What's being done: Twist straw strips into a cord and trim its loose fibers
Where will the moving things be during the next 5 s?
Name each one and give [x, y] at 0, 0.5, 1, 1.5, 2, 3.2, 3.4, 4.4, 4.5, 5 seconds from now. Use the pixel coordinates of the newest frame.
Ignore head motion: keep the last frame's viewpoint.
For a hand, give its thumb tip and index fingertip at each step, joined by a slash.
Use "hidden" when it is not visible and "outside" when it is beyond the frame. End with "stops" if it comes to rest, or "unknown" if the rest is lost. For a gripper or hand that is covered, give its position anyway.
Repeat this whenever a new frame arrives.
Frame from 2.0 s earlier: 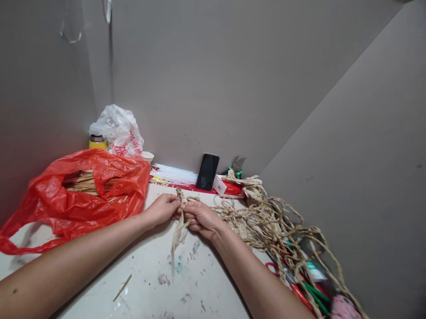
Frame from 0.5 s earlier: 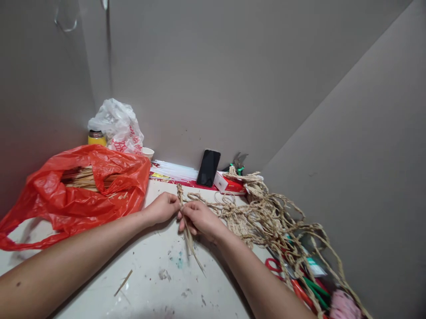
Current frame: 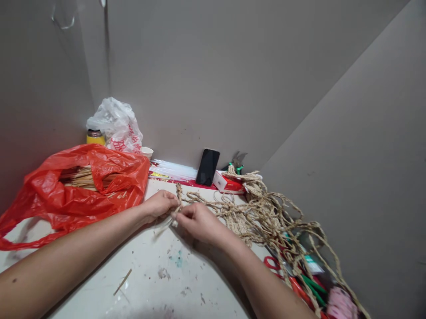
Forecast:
left hand: [184, 203]/[176, 208] [185, 204]/[180, 210] [178, 209]/[183, 214] [183, 209]/[182, 210] [181, 205]/[179, 213] [181, 207]/[177, 213] [183, 207]/[177, 212] [182, 206]/[182, 212] [181, 206]/[180, 213] [183, 230]/[184, 231]
right hand: [178, 211]/[187, 224] [178, 201]/[182, 215] [180, 205]/[184, 212] [180, 208]/[187, 210] [181, 208]/[182, 212] [182, 213]/[180, 224] [178, 220]/[179, 230] [181, 202]/[190, 214] [181, 203]/[188, 214] [181, 208]/[186, 213]

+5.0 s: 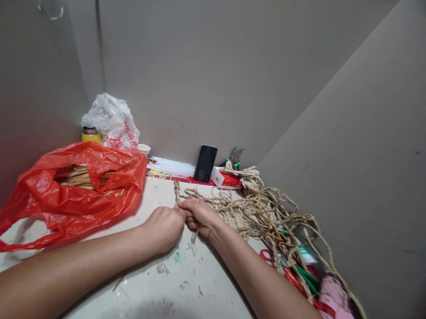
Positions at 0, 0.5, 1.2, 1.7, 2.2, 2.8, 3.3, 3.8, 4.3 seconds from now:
left hand: [181, 226]/[182, 227] [179, 200]/[181, 206] [181, 205]/[177, 210] [180, 205]/[175, 209] [182, 202]/[176, 204] [178, 206]/[175, 212] [174, 224]/[178, 221] [182, 196]/[180, 200] [180, 208]/[180, 213]
right hand: [178, 205]/[184, 210] [181, 201]/[184, 207] [182, 208]/[183, 216] [181, 211]/[182, 220] [185, 196]/[187, 206] [178, 202]/[185, 212] [177, 205]/[185, 212] [181, 200]/[185, 208] [179, 208]/[182, 214]

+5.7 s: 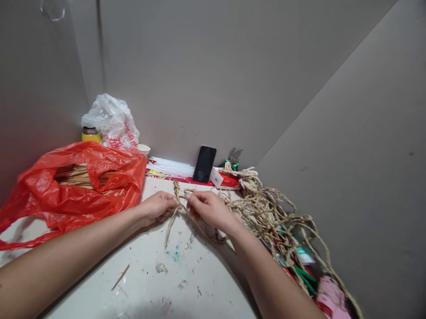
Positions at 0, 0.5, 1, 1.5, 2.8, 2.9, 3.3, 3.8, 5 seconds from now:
left hand: [183, 204]/[176, 209] [183, 206]/[180, 214] [176, 208]/[172, 214] [187, 245]/[183, 250] [179, 208]/[175, 214] [178, 208]/[174, 214] [182, 208]/[175, 211] [182, 207]/[179, 213] [177, 200]/[179, 206]
right hand: [182, 201]/[188, 214] [176, 201]/[184, 216] [176, 202]/[181, 212] [178, 207]/[181, 211] [186, 212]/[188, 220] [183, 216]/[186, 224] [175, 219]/[189, 234] [177, 202]/[184, 217] [180, 205]/[182, 211]

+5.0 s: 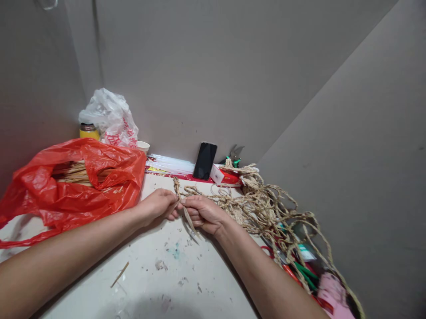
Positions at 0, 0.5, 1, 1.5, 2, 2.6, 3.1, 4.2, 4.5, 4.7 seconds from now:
left hand: [176, 197]/[178, 203] [179, 208]/[174, 215] [177, 208]/[172, 214] [184, 207]/[177, 211] [180, 210]/[177, 216] [169, 230]/[176, 225] [176, 198]/[179, 204] [178, 211]/[172, 214] [182, 208]/[175, 212] [183, 209]/[177, 214]
right hand: [180, 202]/[181, 208] [178, 213]/[182, 218] [179, 216]/[180, 226] [184, 195]/[188, 208] [179, 207]/[187, 216] [176, 209]/[183, 217] [179, 204]/[183, 211] [180, 225]/[184, 234] [184, 201]/[188, 211] [178, 203]/[185, 215]

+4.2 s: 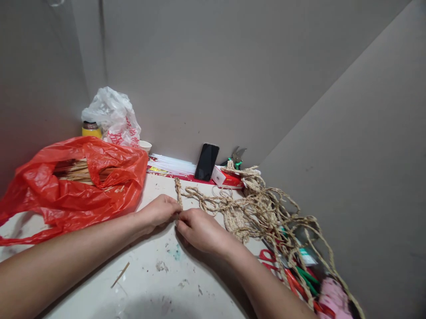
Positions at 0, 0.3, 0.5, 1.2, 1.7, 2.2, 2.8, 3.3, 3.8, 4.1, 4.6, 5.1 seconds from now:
left hand: [180, 211]/[174, 215] [184, 209]/[178, 212] [186, 210]/[180, 215] [182, 222]/[186, 223] [178, 204]/[179, 204] [183, 215]/[176, 218] [181, 215]/[175, 216] [185, 213]/[176, 213] [181, 216]/[177, 217] [181, 222]/[185, 226] [178, 202]/[179, 201] [185, 215]/[181, 221]
right hand: [182, 226]/[185, 235] [186, 202]/[191, 212] [180, 203]/[187, 216] [176, 211]/[187, 221] [180, 210]/[183, 216] [182, 218]/[188, 224] [185, 224]/[192, 234] [186, 202]/[189, 211] [182, 210]/[192, 217] [182, 215]/[189, 220] [182, 211]/[184, 216] [181, 222]/[190, 224]

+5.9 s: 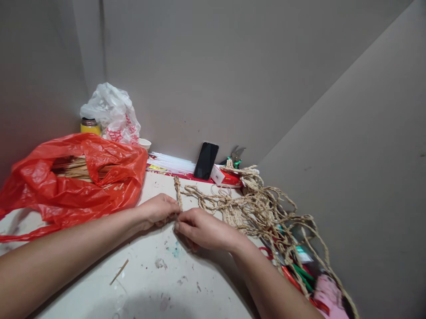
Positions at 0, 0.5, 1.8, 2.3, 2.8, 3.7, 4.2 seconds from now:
left hand: [181, 212]/[174, 214] [185, 211]/[178, 215] [187, 213]/[181, 222] [186, 214]/[179, 221] [186, 219]/[177, 219] [189, 228]/[191, 228] [184, 216]/[183, 224]
right hand: [179, 229]/[187, 241] [178, 205]/[187, 218] [179, 217]/[182, 224] [186, 216]/[189, 223] [182, 230]/[194, 242] [176, 214]/[188, 221] [180, 217]/[185, 224]

